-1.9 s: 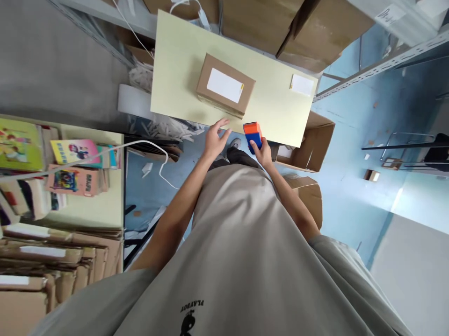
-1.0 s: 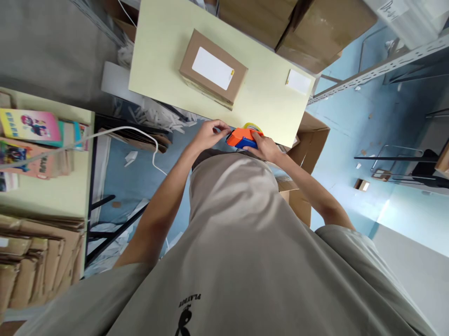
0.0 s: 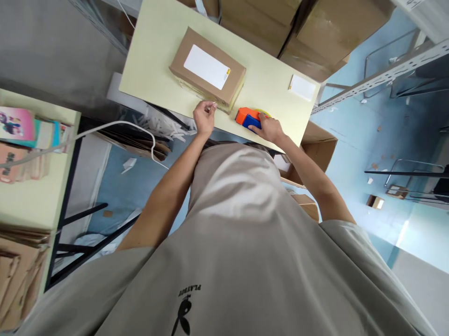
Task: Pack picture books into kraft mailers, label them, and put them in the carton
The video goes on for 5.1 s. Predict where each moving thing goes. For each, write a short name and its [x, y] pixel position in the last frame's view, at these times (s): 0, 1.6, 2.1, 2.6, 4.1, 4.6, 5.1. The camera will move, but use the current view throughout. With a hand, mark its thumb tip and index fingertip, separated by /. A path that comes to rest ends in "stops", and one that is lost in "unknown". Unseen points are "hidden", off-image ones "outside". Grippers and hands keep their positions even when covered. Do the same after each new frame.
kraft mailer box with white label: [208, 69] [221, 82] [233, 70] [233, 85] [228, 90] [226, 87] [229, 65]
orange and blue tape dispenser: [250, 119] [269, 145] [263, 105] [239, 122] [277, 114] [273, 94] outside
left hand: [218, 100]/[214, 105] [225, 102]/[217, 106] [233, 98]/[223, 93] [253, 97]/[232, 69] [244, 132]/[248, 109] [247, 126]/[250, 109] [304, 34]/outside
right hand: [248, 125]/[258, 117] [263, 150]/[265, 149] [253, 106]/[258, 105] [237, 126]/[229, 126] [273, 123]/[273, 116] [265, 98]/[270, 98] outside

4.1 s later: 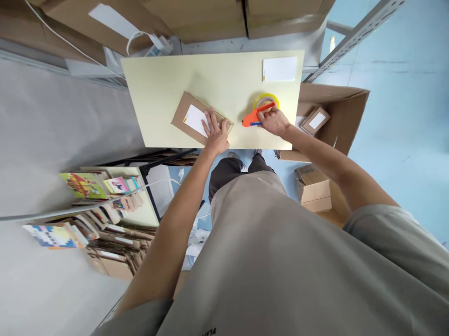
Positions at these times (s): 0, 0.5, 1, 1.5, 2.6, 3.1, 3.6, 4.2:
kraft mailer box with white label: [201, 120] [198, 120] [181, 124] [181, 124] [195, 113] [198, 114] [201, 114] [215, 102]
orange and blue tape dispenser: [260, 111] [250, 98] outside outside hidden hidden hidden hidden
left hand: [231, 145]/[228, 122] [231, 141]/[229, 122] [223, 68]/outside [210, 80]/[190, 18] [184, 114]/[189, 117] [190, 111]/[182, 122] [187, 117]/[188, 119] [193, 114]/[191, 112]
right hand: [257, 124]/[258, 113] [237, 108]/[245, 101] outside outside [228, 101]/[226, 115] [218, 110]/[230, 127] [221, 115]/[230, 124] [243, 121]/[247, 113]

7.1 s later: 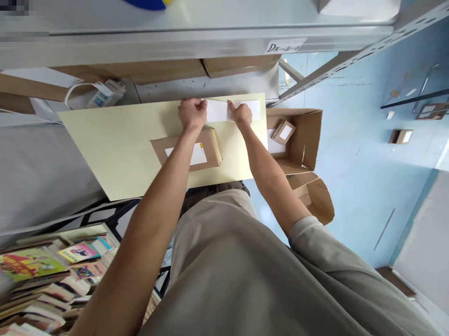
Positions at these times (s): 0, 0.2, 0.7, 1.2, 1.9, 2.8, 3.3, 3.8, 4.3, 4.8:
white shipping label with yellow corner: [217, 111] [217, 112] [202, 119] [174, 170] [157, 168] [121, 205] [114, 186] [116, 191] [142, 184] [167, 170]
left hand: [204, 102]/[206, 108] [211, 102]/[210, 108] [185, 108]/[184, 126] [137, 190]/[150, 188] [106, 236]/[114, 206] [60, 242]/[74, 235] [69, 203]/[74, 201] outside [70, 212]/[90, 193] [125, 193]/[138, 185]

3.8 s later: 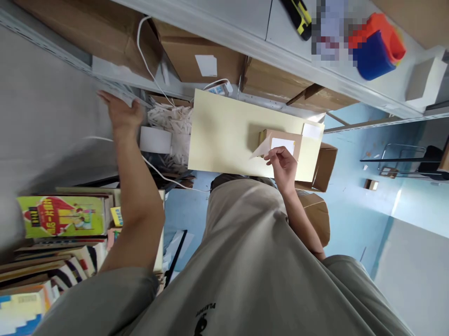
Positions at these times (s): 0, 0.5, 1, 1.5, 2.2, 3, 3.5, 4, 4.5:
white shipping label with yellow corner: [262, 148] [279, 150] [294, 148] [295, 153] [283, 148] [276, 146] stops
left hand: [140, 103]/[104, 88] [275, 145]/[264, 142] [290, 147]/[277, 148] [293, 151]/[282, 152] [272, 145]/[267, 148] [266, 144]/[266, 145] stops
right hand: [271, 151]/[269, 156] [288, 153]/[285, 156] [283, 164]/[280, 161] [307, 150]/[303, 151] [295, 144]/[293, 150] [287, 142]/[284, 146] [287, 142]/[283, 146] [285, 145]/[284, 145] [286, 142]/[282, 142]

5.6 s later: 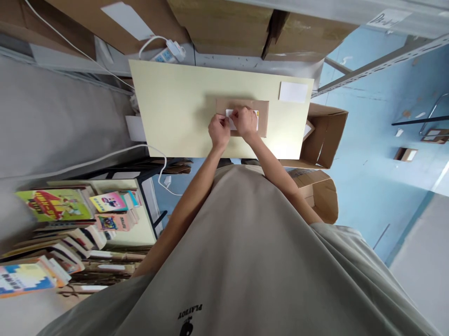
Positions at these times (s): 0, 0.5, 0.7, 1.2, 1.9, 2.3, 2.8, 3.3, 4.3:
kraft mailer box with white label: [242, 118] [242, 118] [242, 118] [242, 118] [245, 141] [244, 150] [260, 145] [295, 140] [311, 131]
left hand: [226, 118]/[226, 120] [232, 120]/[225, 116] [234, 123]/[227, 118] [232, 124]/[228, 118] [222, 134]/[223, 132] [221, 143]/[222, 138] [242, 142]/[235, 128] [295, 148]/[292, 126] [314, 132]/[314, 127]
right hand: [233, 114]/[232, 117] [226, 108]/[231, 111] [229, 117]/[231, 115] [240, 125]/[242, 128] [270, 147]/[271, 149] [263, 152]/[265, 157] [265, 155]/[268, 156] [287, 157]/[284, 161] [301, 146]/[300, 147]

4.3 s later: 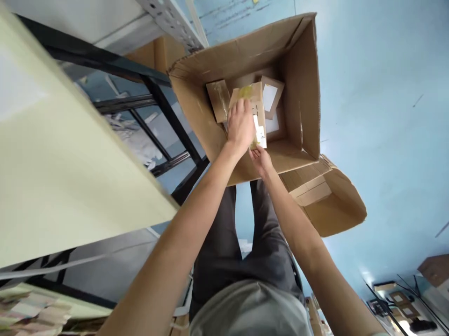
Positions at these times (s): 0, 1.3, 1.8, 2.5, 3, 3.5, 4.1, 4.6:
kraft mailer box with white label: [248, 116] [235, 94] [235, 94] [235, 94] [235, 94] hidden hidden hidden
small labeled kraft parcel: [271, 96] [263, 101] [254, 85] [255, 89] [255, 89] hidden hidden hidden
left hand: [258, 113]/[255, 100] [280, 89]/[279, 82] [253, 77]/[252, 76] [251, 170]/[254, 169] outside outside outside outside
right hand: [254, 143]/[254, 143] [272, 116]/[267, 117] unknown

